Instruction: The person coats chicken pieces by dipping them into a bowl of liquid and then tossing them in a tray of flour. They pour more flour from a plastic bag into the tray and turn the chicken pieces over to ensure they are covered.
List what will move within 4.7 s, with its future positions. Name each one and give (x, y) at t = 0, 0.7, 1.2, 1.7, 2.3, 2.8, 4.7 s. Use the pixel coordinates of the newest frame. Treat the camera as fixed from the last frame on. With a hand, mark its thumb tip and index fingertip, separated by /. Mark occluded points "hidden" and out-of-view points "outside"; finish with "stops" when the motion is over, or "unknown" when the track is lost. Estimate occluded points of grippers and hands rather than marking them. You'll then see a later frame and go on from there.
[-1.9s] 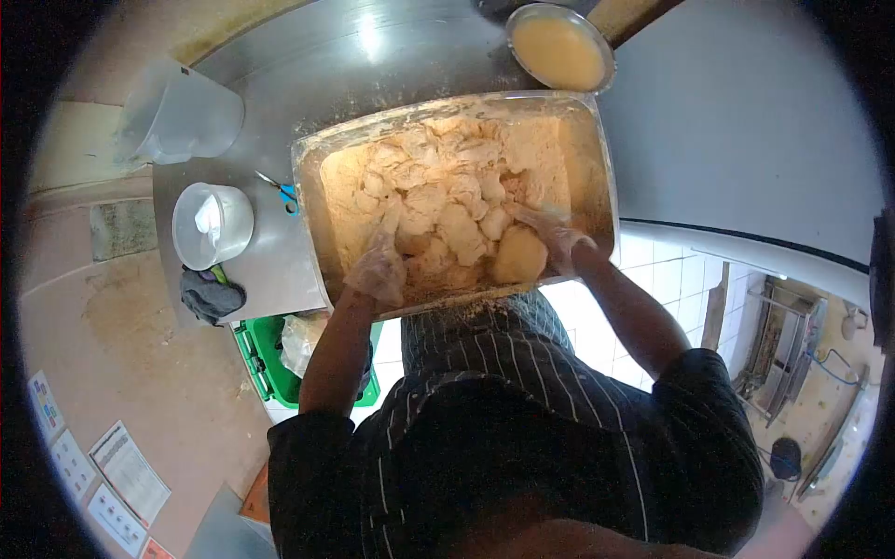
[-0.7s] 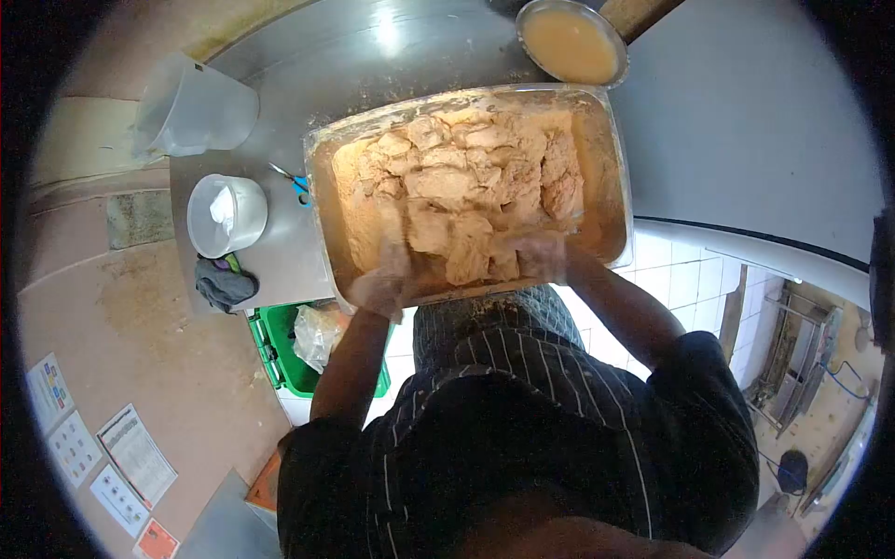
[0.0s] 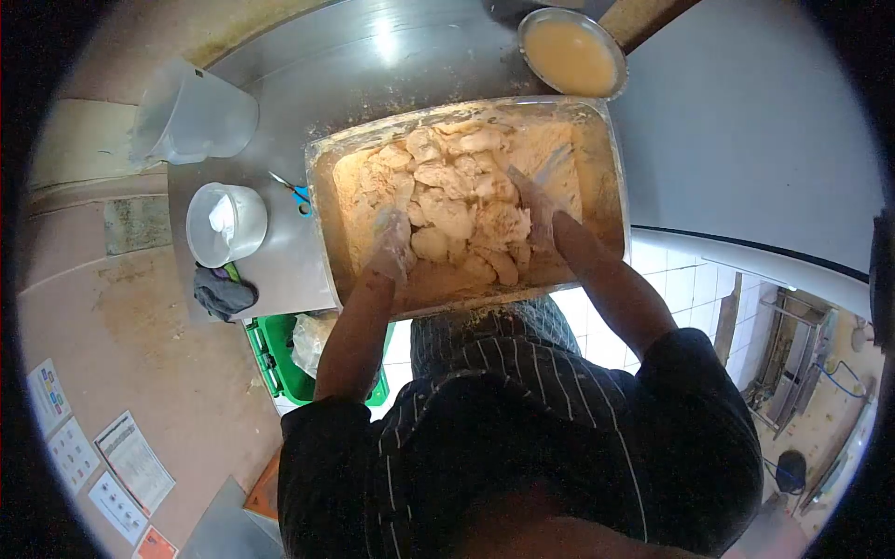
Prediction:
pile of flour-coated chicken pieces: (454, 204) (454, 205) (446, 199) (453, 205) (460, 192) (449, 200) (434, 201)
left hand: (405, 192)/(427, 196) (375, 224)/(379, 216) (351, 243)/(366, 232) (417, 187)/(427, 181) (362, 190)/(348, 177) (396, 151)/(405, 153) (375, 184)/(370, 165)
right hand: (504, 167)/(498, 178) (532, 226)/(536, 206) (529, 197)/(523, 188) (481, 191)/(475, 191) (546, 147)/(549, 130) (470, 161)/(469, 154) (462, 215)/(459, 181)

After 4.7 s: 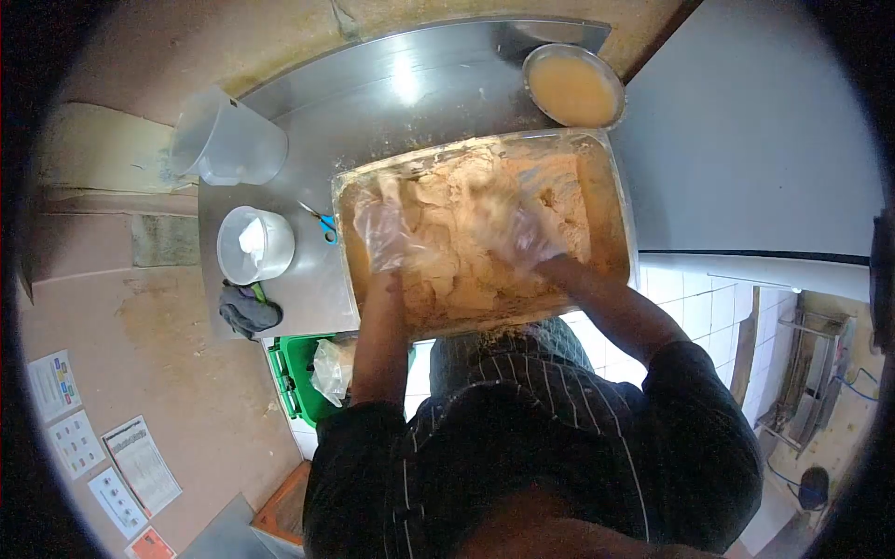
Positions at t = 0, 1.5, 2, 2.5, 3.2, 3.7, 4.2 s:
pile of flour-coated chicken pieces: (450, 231) (472, 236) (472, 235) (470, 234) (470, 231) (459, 228) (459, 225)
left hand: (396, 215)/(391, 198) (392, 257)/(379, 215) (421, 216)/(447, 212) (396, 291)/(390, 279) (407, 270)/(405, 254) (449, 288)/(448, 279) (362, 280)/(371, 273)
right hand: (474, 242)/(472, 210) (560, 201)/(563, 176) (514, 196)/(498, 198) (571, 238)/(573, 223) (522, 250)/(514, 245) (499, 245)/(475, 261) (551, 258)/(553, 224)

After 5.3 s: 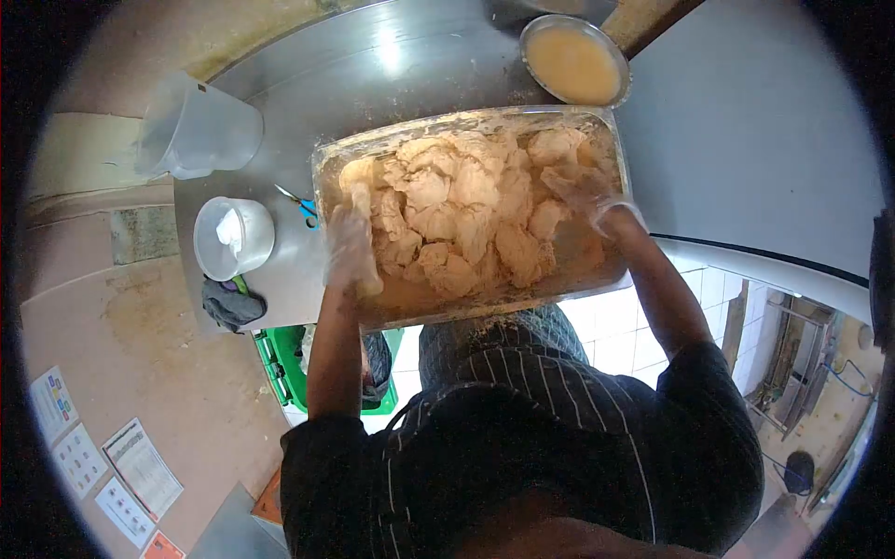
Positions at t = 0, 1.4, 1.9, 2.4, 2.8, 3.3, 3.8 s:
left hand: (365, 223)/(361, 206) (402, 181)/(412, 177) (401, 162)/(396, 153) (341, 195)/(359, 181) (393, 211)/(388, 196) (363, 202)/(358, 195) (410, 205)/(410, 194)
right hand: (551, 192)/(543, 171) (501, 144)/(494, 158) (461, 142)/(463, 132) (543, 129)/(538, 130) (518, 190)/(512, 199) (560, 182)/(559, 173) (497, 160)/(489, 171)

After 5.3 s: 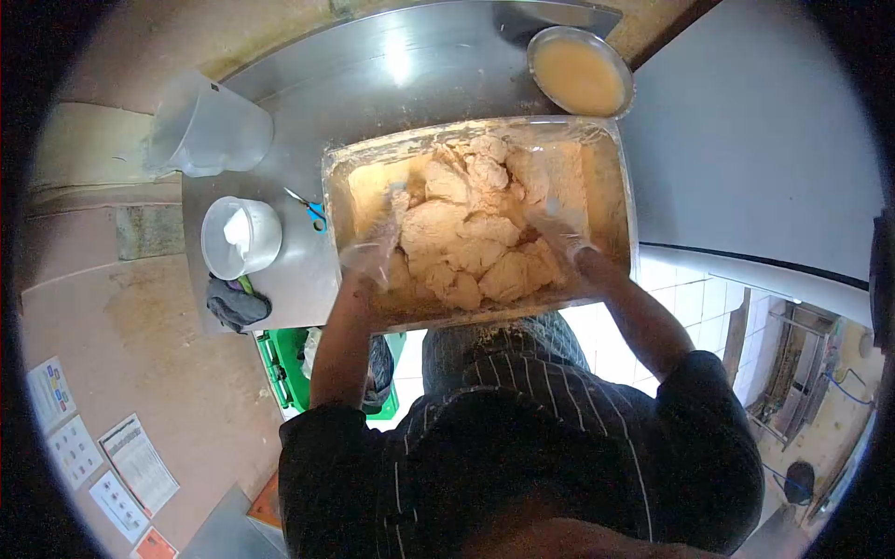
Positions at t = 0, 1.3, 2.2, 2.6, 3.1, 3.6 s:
left hand: (390, 220)/(399, 194) (451, 250)/(465, 243) (441, 210)/(452, 205) (351, 210)/(367, 198) (397, 177)/(405, 175) (393, 196)/(388, 190)
right hand: (528, 228)/(526, 210) (509, 244)/(495, 241) (495, 194)/(494, 204) (543, 179)/(547, 161) (523, 144)/(506, 155) (521, 233)/(519, 209)

